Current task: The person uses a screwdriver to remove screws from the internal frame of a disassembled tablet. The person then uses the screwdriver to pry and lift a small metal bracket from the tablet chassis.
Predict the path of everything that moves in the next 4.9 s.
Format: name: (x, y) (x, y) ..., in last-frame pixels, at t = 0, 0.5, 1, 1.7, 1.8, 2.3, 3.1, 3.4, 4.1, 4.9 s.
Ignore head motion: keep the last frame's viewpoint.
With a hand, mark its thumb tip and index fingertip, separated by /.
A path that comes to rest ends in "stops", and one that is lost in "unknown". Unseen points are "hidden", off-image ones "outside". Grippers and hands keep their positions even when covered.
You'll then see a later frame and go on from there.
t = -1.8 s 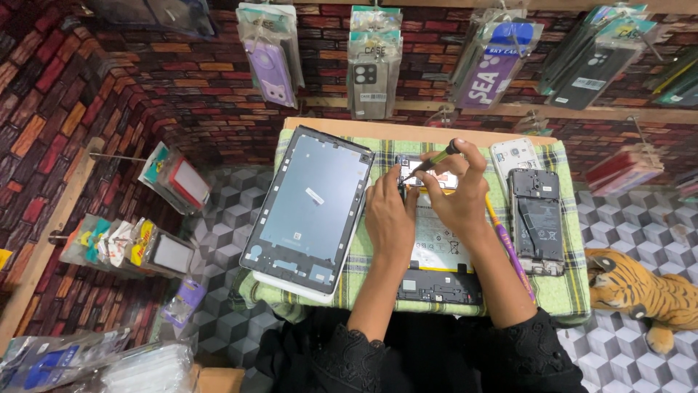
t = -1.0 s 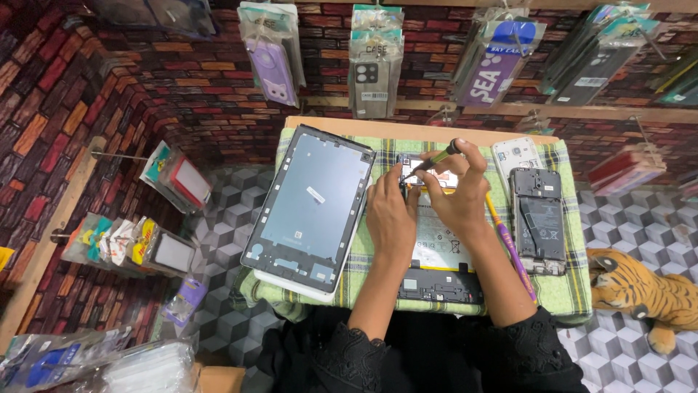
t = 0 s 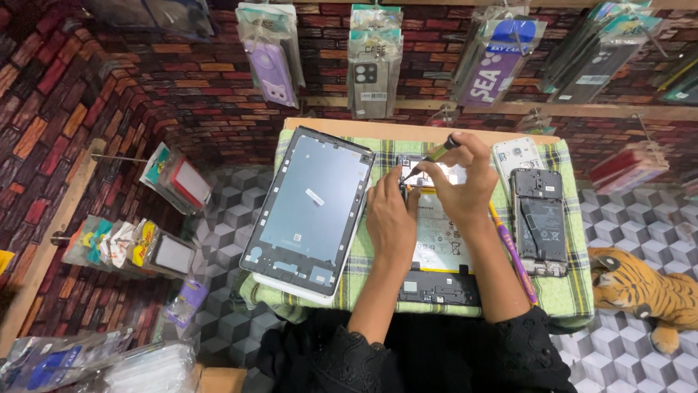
black and green precision screwdriver: (430, 159) (427, 164) (423, 163) (421, 165) (421, 165) (418, 164) (419, 169) stops
right hand: (425, 162)/(456, 134) (422, 172)/(449, 137) (420, 166)/(447, 143) (417, 168)/(442, 145) (416, 168)/(443, 144) (418, 168)/(440, 144) (415, 173)/(440, 154) (416, 173)/(446, 151) (418, 172)/(444, 146) (421, 170)/(450, 146)

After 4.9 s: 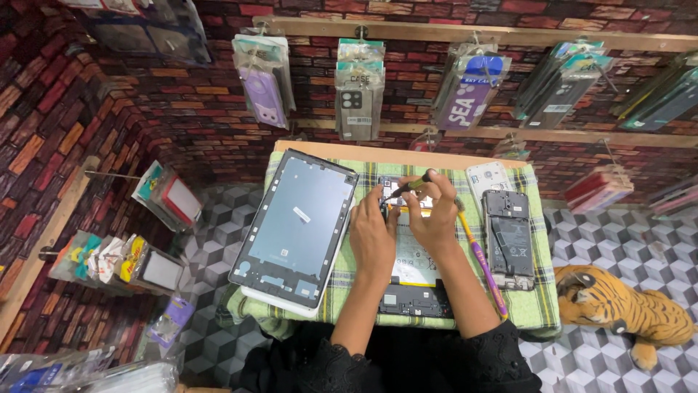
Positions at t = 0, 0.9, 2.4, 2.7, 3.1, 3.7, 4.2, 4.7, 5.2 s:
black and green precision screwdriver: (407, 188) (412, 189) (471, 371) outside outside outside outside stops
left hand: (397, 211)/(378, 188) (379, 250)/(369, 221) (398, 369)/(386, 359) (405, 380)/(389, 358) (409, 390)/(395, 361) (415, 392)/(402, 372) outside/(411, 382) outside/(409, 382) outside/(413, 384)
right hand: (405, 189)/(431, 167) (402, 188)/(434, 171) (466, 364)/(531, 352) (484, 377)/(500, 367) outside/(496, 382) outside/(473, 380) outside/(477, 391) outside outside

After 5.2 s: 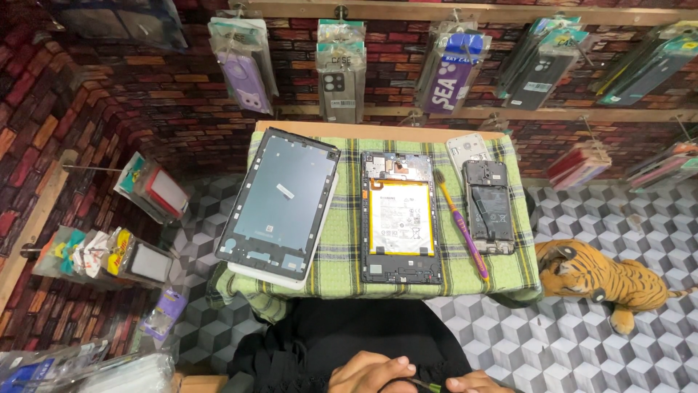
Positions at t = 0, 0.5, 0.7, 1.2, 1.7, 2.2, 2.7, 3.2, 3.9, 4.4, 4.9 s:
black and green precision screwdriver: (435, 388) (469, 292) (447, 272) (438, 266) (431, 267) (426, 261) (423, 261) (430, 257) (427, 256) (428, 256) (433, 262)
left hand: (416, 382)/(405, 357) (383, 274)/(381, 262) (384, 274)/(382, 263) (387, 276)/(384, 264) (388, 275)/(385, 259) (303, 253)/(303, 243) (301, 240)/(295, 238) (296, 242)/(291, 234) (394, 247)/(390, 234) (390, 251)/(383, 232) (392, 255)/(386, 237)
right hand: (469, 377)/(463, 367) (461, 299)/(512, 290) (443, 282)/(480, 264) (435, 274)/(465, 256) (431, 271)/(454, 257) (433, 266)/(449, 251) (426, 264)/(448, 252) (425, 264)/(454, 246) (427, 264)/(452, 241) (420, 266)/(453, 242) (425, 266)/(461, 250)

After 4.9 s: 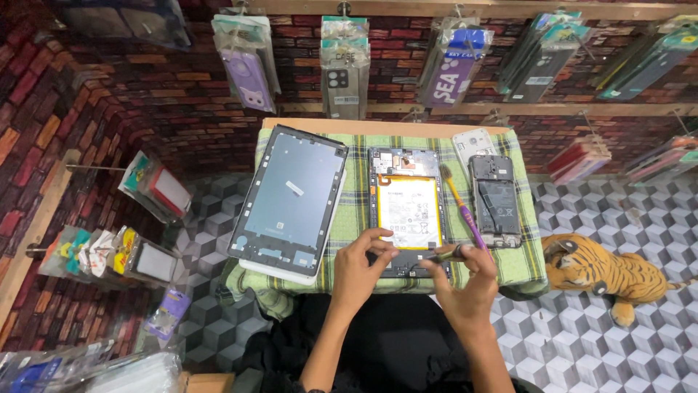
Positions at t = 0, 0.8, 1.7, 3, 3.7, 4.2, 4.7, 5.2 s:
black and green precision screwdriver: (437, 258) (437, 258) (436, 254) (462, 264) (456, 271) (455, 272) (464, 267) (461, 269)
left hand: (396, 252)/(390, 233) (394, 260)/(391, 234) (398, 259)/(395, 233) (400, 259)/(395, 235) (399, 261)/(394, 237) (400, 262)/(396, 239) (409, 276)/(412, 261) (407, 273)/(409, 261)
right hand: (429, 261)/(465, 244) (431, 266)/(462, 247) (426, 265)/(462, 245) (450, 269)/(499, 255) (446, 275)/(487, 262) (445, 276)/(486, 263) (447, 271)/(505, 261) (444, 271)/(501, 263)

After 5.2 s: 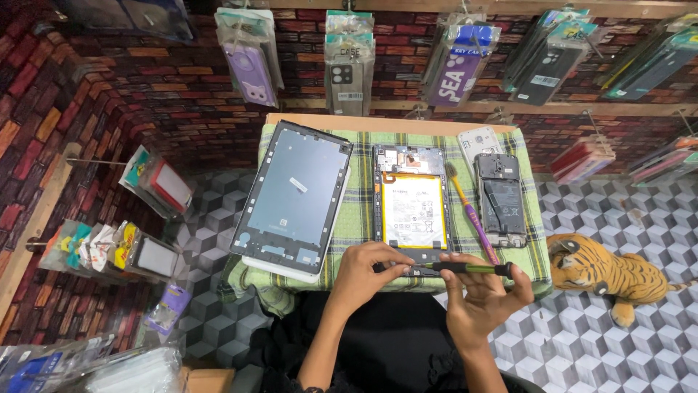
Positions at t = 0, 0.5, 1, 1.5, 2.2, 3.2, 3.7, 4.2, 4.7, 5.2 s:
black and green precision screwdriver: (464, 267) (455, 273) (458, 276) (451, 277) (452, 281) (444, 275) (441, 272) (434, 268) (437, 265) (435, 270)
left hand: (408, 271)/(410, 259) (407, 270)/(410, 260) (409, 272)/(410, 261) (409, 272)/(412, 262) (408, 269)/(407, 252) (410, 267)/(409, 253) (408, 261)/(409, 249) (407, 253)/(404, 246) stops
right hand: (446, 270)/(504, 262) (441, 275)/(490, 273) (442, 276)/(492, 276) (440, 280)/(481, 279) (443, 286)/(482, 277) (438, 284)/(467, 267) (434, 273)/(464, 259) (427, 276)/(451, 259) (429, 272)/(461, 252) (425, 273)/(456, 262)

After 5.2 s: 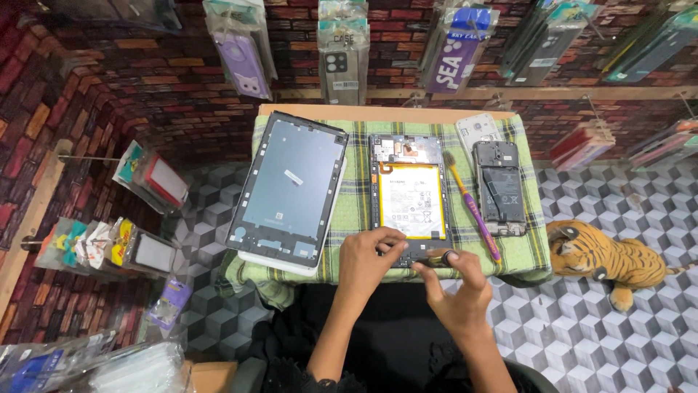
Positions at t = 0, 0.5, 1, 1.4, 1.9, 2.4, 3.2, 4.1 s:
black and green precision screwdriver: (434, 260) (438, 256) (438, 254) (438, 255) (440, 253) (442, 256) (456, 247) (455, 252)
right hand: (425, 263)/(456, 251) (434, 263)/(467, 246) (426, 269)/(462, 249) (428, 269)/(457, 249) (430, 257)/(466, 242) (429, 262)/(472, 248) (435, 253)/(493, 240) (434, 257)/(491, 244)

